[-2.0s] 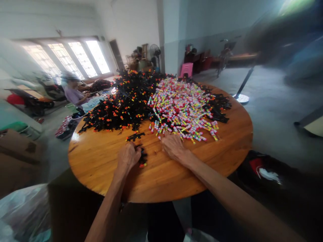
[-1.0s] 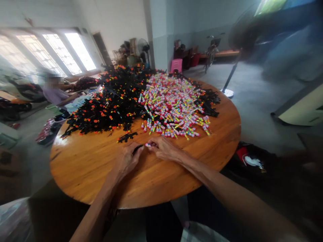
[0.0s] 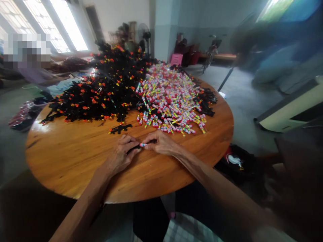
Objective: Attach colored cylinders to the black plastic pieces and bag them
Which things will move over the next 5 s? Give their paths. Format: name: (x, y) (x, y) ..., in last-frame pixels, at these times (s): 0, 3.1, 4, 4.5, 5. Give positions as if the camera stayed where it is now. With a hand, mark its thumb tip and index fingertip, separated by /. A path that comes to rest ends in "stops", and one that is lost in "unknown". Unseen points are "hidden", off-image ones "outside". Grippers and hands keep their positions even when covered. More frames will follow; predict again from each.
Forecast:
black plastic toy gun piece: (120, 128) (140, 138) (138, 140) (135, 138) (140, 140)
left hand: (139, 147)/(142, 146) (142, 138)/(144, 137) (139, 145)/(138, 143) (139, 139)/(143, 136) (143, 139)/(146, 139)
right hand: (145, 146)/(141, 147) (170, 119)/(165, 117) (125, 138)/(119, 136) unknown

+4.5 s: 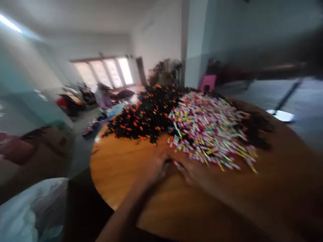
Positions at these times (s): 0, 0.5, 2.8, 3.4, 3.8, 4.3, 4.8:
black plastic toy gun piece: hidden hidden (153, 143) (155, 166) (162, 163) (167, 168) (171, 168)
left hand: (172, 165)/(176, 163) (176, 167)/(179, 168) (155, 146)/(153, 146) (149, 163)/(147, 166) (160, 165)/(163, 166) (170, 171)/(171, 168) (170, 170)/(172, 171)

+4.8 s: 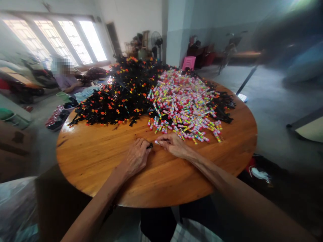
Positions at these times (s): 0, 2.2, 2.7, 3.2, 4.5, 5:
colored cylinder: (158, 142) (52, 191) hidden hidden hidden hidden
black plastic toy gun piece: hidden (134, 121) (132, 123) (133, 125) (137, 153) (139, 149)
left hand: (148, 148)/(150, 150) (73, 180)/(75, 176) (137, 130)/(136, 128) (132, 131)/(135, 128) (136, 156)/(142, 152) (138, 152)/(141, 152)
right hand: (158, 142)/(159, 148) (150, 131)/(149, 131) (149, 133)/(149, 135) (155, 144)/(153, 145) (152, 147)/(149, 149) (151, 145)/(148, 147)

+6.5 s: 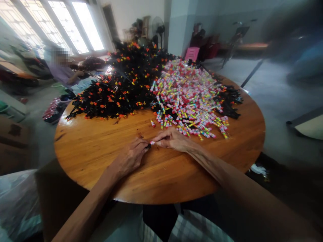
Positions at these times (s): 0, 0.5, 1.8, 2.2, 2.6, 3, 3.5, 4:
bunch of black plastic pieces: hidden hidden hidden (124, 84) (128, 102) (127, 114) (135, 128) (146, 126)
left hand: (146, 150)/(152, 148) (148, 150)/(153, 146) (99, 136)/(98, 129) (131, 77)/(123, 68) (133, 96)/(128, 87) (132, 115)/(127, 107) (129, 106)/(128, 108) (141, 128)/(147, 122)

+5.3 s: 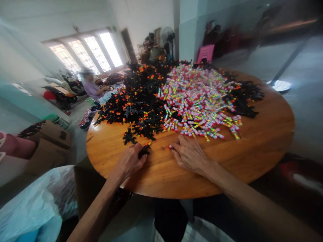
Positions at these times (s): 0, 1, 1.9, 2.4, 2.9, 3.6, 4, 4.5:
black plastic toy gun piece: (144, 151) (156, 154) (158, 152) (137, 161) hidden hidden hidden hidden
colored cylinder: (172, 148) (169, 147) (168, 153) (149, 157) hidden hidden hidden hidden
left hand: (144, 153)/(144, 150) (158, 156)/(160, 154) (160, 156)/(163, 154) (137, 165)/(141, 160) (115, 164)/(119, 158) (156, 139)/(159, 137) stops
right hand: (174, 149)/(173, 149) (171, 149)/(168, 149) (170, 154)/(165, 158) (173, 151)/(168, 146) (180, 137)/(176, 139) (167, 139)/(164, 141) stops

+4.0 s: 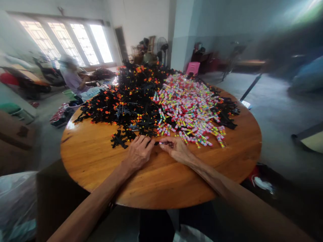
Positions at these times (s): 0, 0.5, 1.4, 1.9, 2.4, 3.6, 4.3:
black plastic toy gun piece: (154, 143) (154, 144) (154, 146) (110, 139) hidden hidden hidden
colored cylinder: (164, 143) (163, 143) (161, 146) (99, 133) hidden hidden hidden
black plastic toy gun piece: hidden hidden hidden hidden (127, 138) (142, 151) (148, 154)
left hand: (151, 146)/(155, 142) (151, 146)/(155, 143) (154, 147)/(154, 146) (113, 140)/(113, 139) (75, 173)/(76, 166) (142, 154)/(143, 154) (147, 157)/(150, 155)
right hand: (161, 145)/(158, 145) (161, 145)/(159, 144) (160, 148)/(157, 151) (169, 138)/(168, 138) (164, 135)/(163, 136) (155, 150)/(154, 154) (155, 149)/(152, 153)

